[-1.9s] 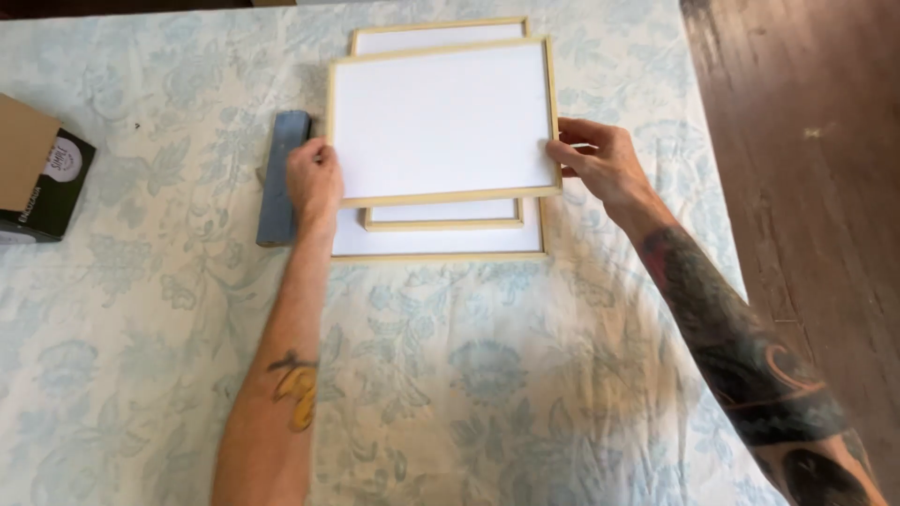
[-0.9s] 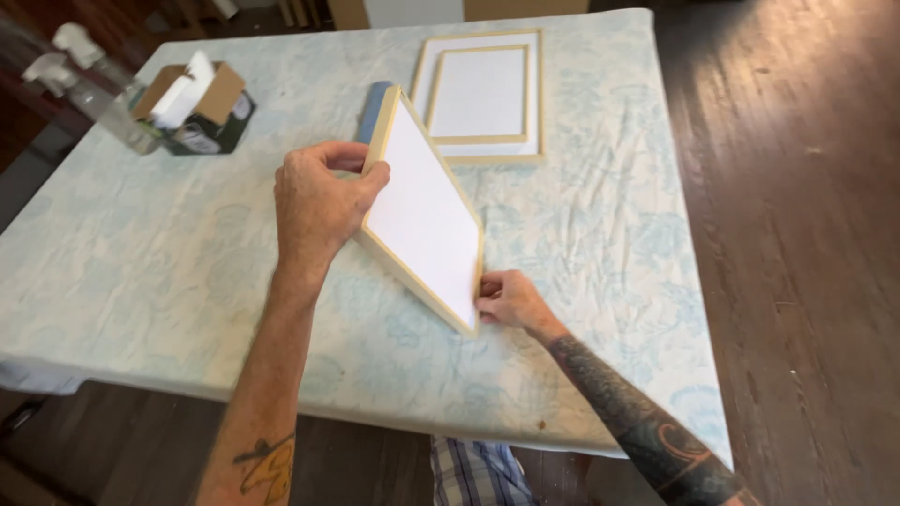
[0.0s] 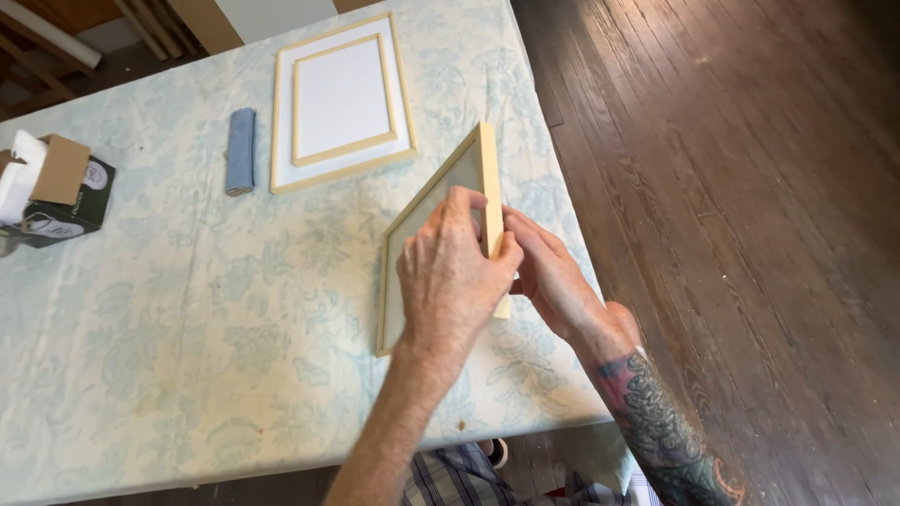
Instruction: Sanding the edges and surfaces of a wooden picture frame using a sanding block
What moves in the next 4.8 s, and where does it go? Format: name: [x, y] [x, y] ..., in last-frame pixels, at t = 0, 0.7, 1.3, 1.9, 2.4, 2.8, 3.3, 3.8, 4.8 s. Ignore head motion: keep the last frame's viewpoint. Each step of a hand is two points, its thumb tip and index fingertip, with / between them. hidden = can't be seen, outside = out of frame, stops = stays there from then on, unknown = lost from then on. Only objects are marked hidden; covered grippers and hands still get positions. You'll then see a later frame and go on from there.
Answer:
light wooden picture frame: [433, 242] [472, 274] [488, 289] [453, 276] [445, 276] [446, 253] [565, 208] [605, 211] [614, 221]
white backing panel: [422, 239] [471, 274] [484, 289] [444, 277] [442, 282] [442, 282] [451, 284] [447, 283] [255, 309]
left hand: [509, 240]/[484, 211] [568, 295]/[562, 274] [430, 283]/[411, 281] [358, 282]/[355, 276] [347, 274]/[339, 266] [360, 228]/[346, 205] [487, 213]/[488, 208] [492, 213]/[490, 222] [246, 239]/[257, 246]
right hand: [513, 222]/[490, 211] [572, 263]/[546, 254] [582, 255]/[555, 257] [540, 238]/[545, 237] [513, 252]/[521, 243] [523, 285]/[523, 257] [546, 324]/[558, 304] [576, 330]/[584, 310] [652, 315]/[654, 293]

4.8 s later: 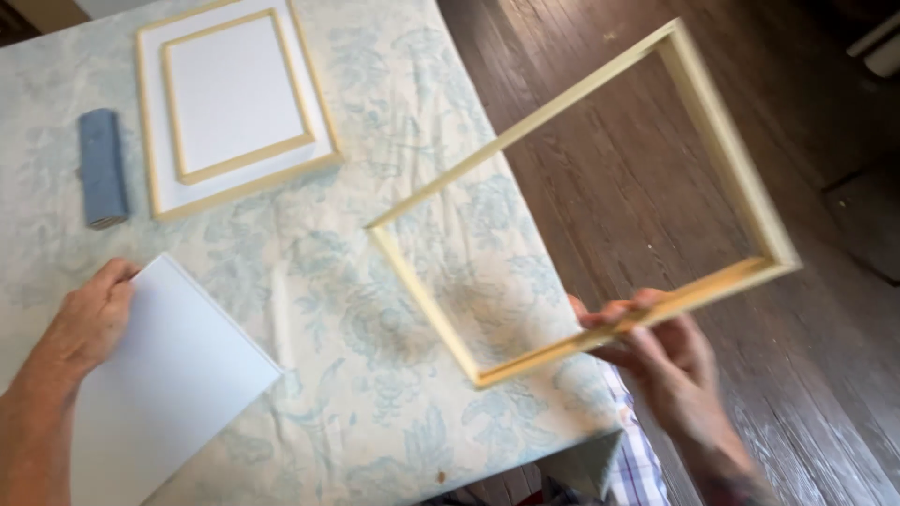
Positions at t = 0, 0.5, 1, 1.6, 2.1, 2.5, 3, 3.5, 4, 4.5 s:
light wooden picture frame: [577, 225] [574, 273] [484, 301] [428, 307] [418, 302] stops
white backing panel: [148, 387] outside [2, 440] outside hidden hidden hidden hidden hidden hidden
blue sanding block: [103, 167] [103, 167] [103, 167] [113, 152] [156, 266] [661, 387] [701, 400] [641, 347] [543, 344] [565, 332]
left hand: [121, 285]/[140, 290] outside [15, 351]/[7, 351] [136, 180]/[93, 171] [203, 421]/[216, 367] [584, 451]/[619, 433] [648, 460]/[656, 474] [534, 395]/[530, 366] [503, 369]/[513, 366] [492, 376]/[508, 366]
right hand: [635, 330]/[634, 306] [579, 410]/[553, 373] [490, 420]/[459, 377] [411, 400]/[391, 373] [419, 372]/[409, 332] [689, 398]/[621, 387] [733, 410]/[658, 393] [639, 375]/[637, 321] [556, 373]/[546, 340] [574, 371]/[561, 332]

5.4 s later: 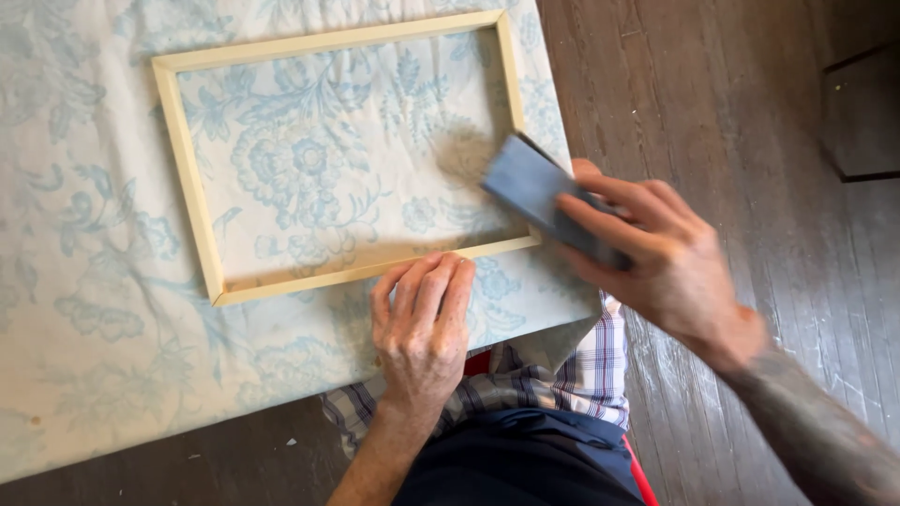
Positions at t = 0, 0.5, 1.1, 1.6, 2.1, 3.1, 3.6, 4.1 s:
blue sanding block: [560, 204] [564, 235] [559, 237] [519, 250] [536, 210] [529, 256] [529, 214] [572, 217]
left hand: [452, 260]/[468, 264] [453, 261]/[466, 265] [454, 266]/[464, 268] [439, 273]/[447, 279] [443, 286]/[451, 286] [450, 286]/[452, 286] stops
right hand: [562, 264]/[559, 211] [568, 275]/[566, 222] [568, 277]/[563, 225] [542, 291]/[532, 242] [550, 268]/[546, 215] [567, 287]/[550, 239] [550, 267]/[540, 222] [575, 267]/[563, 222]

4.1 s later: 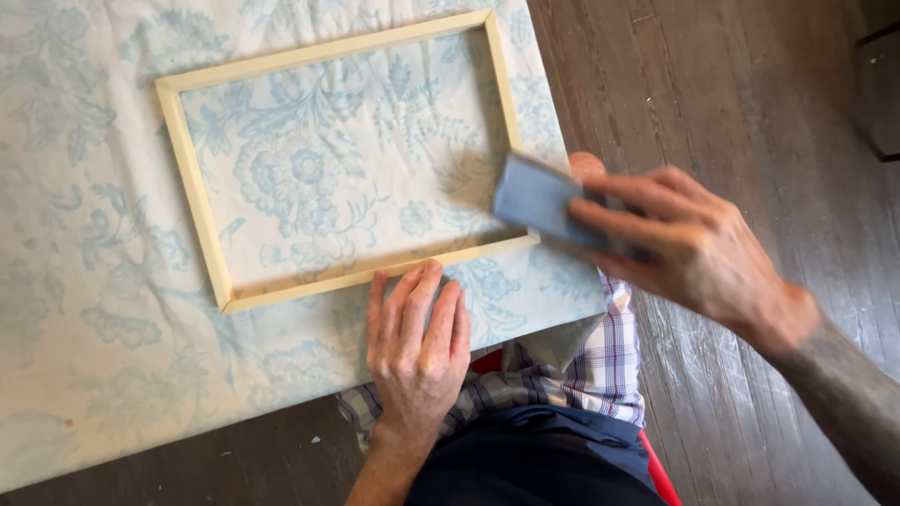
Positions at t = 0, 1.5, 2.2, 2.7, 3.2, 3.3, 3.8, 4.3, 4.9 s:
blue sanding block: [574, 212] [557, 202] [518, 215] [562, 211] [530, 253] [562, 208] [517, 246] [544, 200] [565, 215]
right hand: [580, 262]/[564, 218] [555, 262]/[551, 205] [540, 270]/[531, 220] [563, 263]/[556, 214] [555, 287]/[542, 232] [558, 266]/[555, 212] [535, 287]/[531, 236] [551, 263]/[546, 204] [574, 271]/[562, 217]

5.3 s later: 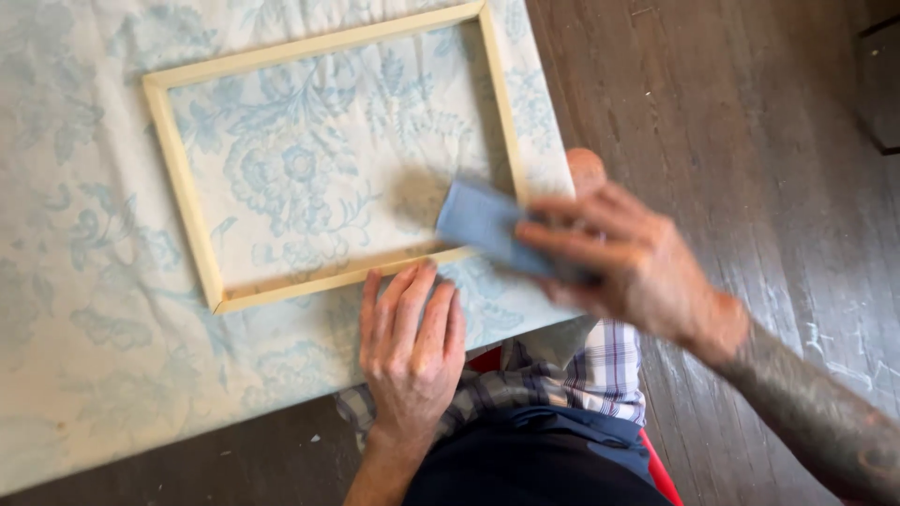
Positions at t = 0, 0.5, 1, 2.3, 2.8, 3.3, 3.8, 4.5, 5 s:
light wooden picture frame: [342, 156] [397, 166] [509, 200] [388, 104] [405, 132] [405, 141] [404, 129] [399, 125] [395, 122]
blue sanding block: [517, 236] [758, 307] [753, 320] [662, 268] [578, 241] [564, 241] [586, 253] [559, 224] [579, 258]
left hand: [446, 288]/[449, 289] [496, 291]/[517, 268] [627, 349]/[637, 329] [402, 290]/[436, 267] [465, 291]/[467, 288] [492, 330]/[467, 290] stops
right hand: [545, 283]/[530, 229] [750, 322]/[773, 281] [738, 339]/[762, 299] [655, 295]/[666, 247] [582, 285]/[583, 241] [570, 293]/[568, 246] [591, 298]/[587, 241] [570, 289]/[567, 232] [589, 302]/[579, 250]

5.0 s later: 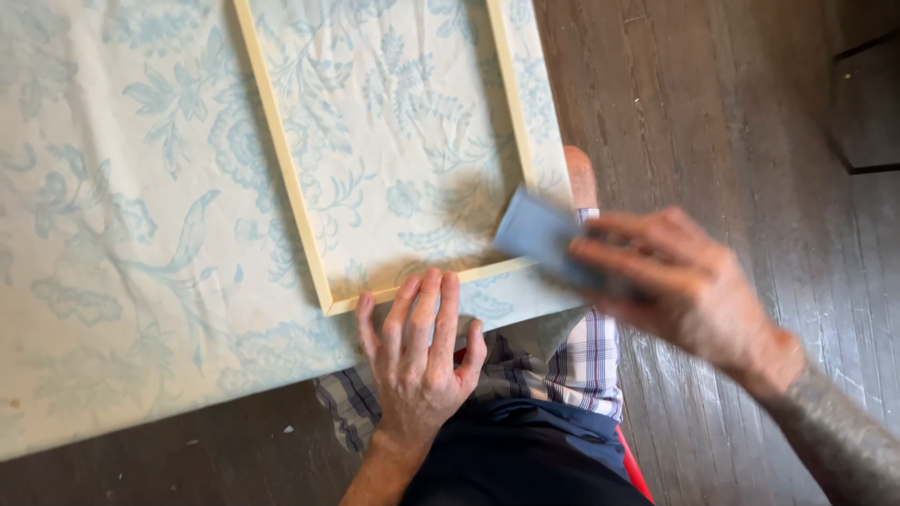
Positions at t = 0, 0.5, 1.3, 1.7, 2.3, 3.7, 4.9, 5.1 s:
light wooden picture frame: [394, 98] [396, 96] [394, 103] [397, 97] [395, 117] [400, 120] [389, 115] [392, 113]
blue sanding block: [571, 249] [532, 254] [549, 214] [521, 256] [524, 258] [575, 235] [557, 252] [517, 244]
right hand: [579, 294]/[572, 239] [553, 299]/[544, 251] [549, 286]/[553, 225] [536, 304]/[536, 254] [542, 303]/[535, 255] [564, 285]/[564, 234] [559, 303]/[558, 249] [534, 302]/[529, 248]

